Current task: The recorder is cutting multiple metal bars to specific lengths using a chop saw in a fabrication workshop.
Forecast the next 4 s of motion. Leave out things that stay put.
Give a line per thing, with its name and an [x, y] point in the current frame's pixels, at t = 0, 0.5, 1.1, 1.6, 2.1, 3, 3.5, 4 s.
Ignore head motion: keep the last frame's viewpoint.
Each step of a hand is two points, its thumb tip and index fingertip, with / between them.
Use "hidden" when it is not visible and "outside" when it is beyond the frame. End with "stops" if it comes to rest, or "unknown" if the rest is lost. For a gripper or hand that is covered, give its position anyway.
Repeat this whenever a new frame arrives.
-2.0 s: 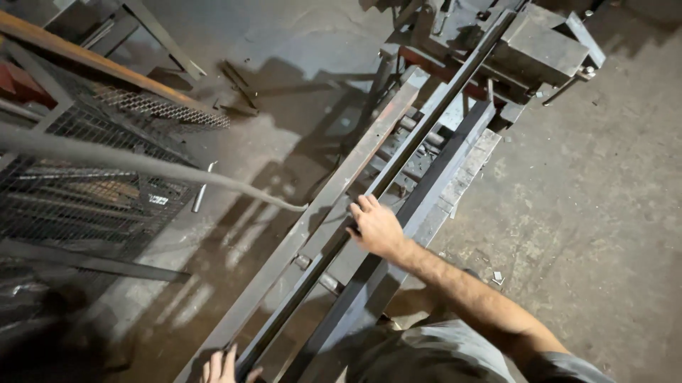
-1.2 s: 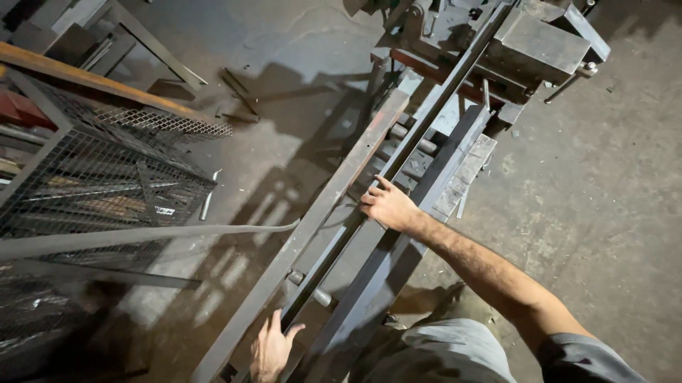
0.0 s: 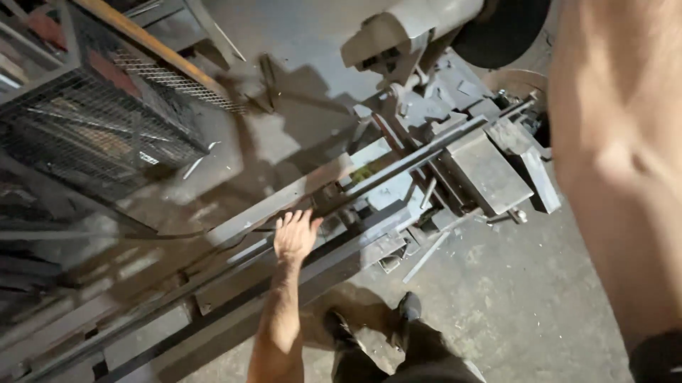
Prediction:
long steel angle bar: [279, 236] [292, 228] [286, 220] [286, 219] [286, 213] [293, 210] stops
left hand: [320, 221]/[310, 209] [324, 212]/[310, 205] [324, 199]/[308, 193] [326, 198]/[311, 195] [331, 194]/[318, 184] [354, 194]/[345, 179] stops

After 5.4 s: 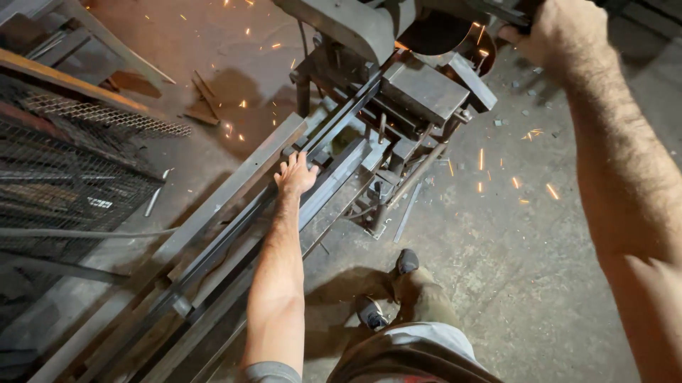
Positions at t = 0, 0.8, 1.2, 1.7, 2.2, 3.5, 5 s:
right hand: [504, 36]/[537, 2] [505, 35]/[541, 6] [510, 36]/[542, 11] [505, 41]/[542, 23] [503, 44]/[540, 24] [500, 46]/[536, 27] [503, 53]/[533, 37]

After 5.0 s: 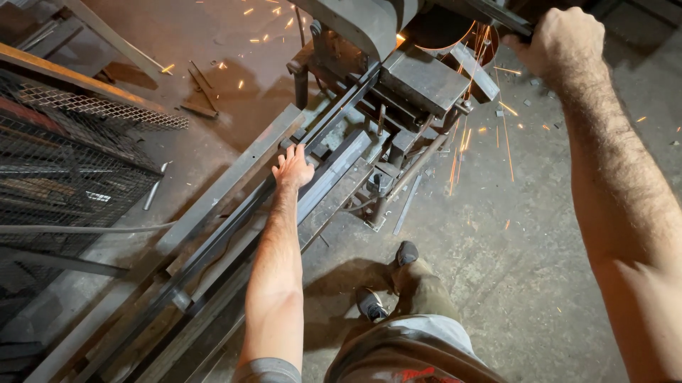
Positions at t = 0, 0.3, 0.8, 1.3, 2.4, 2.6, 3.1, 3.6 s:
right hand: [505, 43]/[536, 26] [505, 43]/[539, 32] [510, 47]/[540, 36] [505, 50]/[531, 32] [507, 53]/[547, 54] [506, 55]/[545, 53] [506, 55]/[542, 58] [506, 58]/[546, 62]

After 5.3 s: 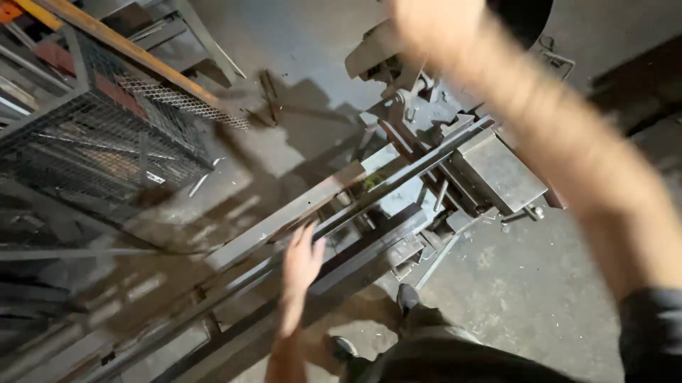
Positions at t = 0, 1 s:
long steel angle bar: [286, 255] [333, 271]
left hand: [321, 240]/[311, 222] outside/[192, 365]
right hand: [386, 95]/[392, 55] [347, 278]/[350, 233]

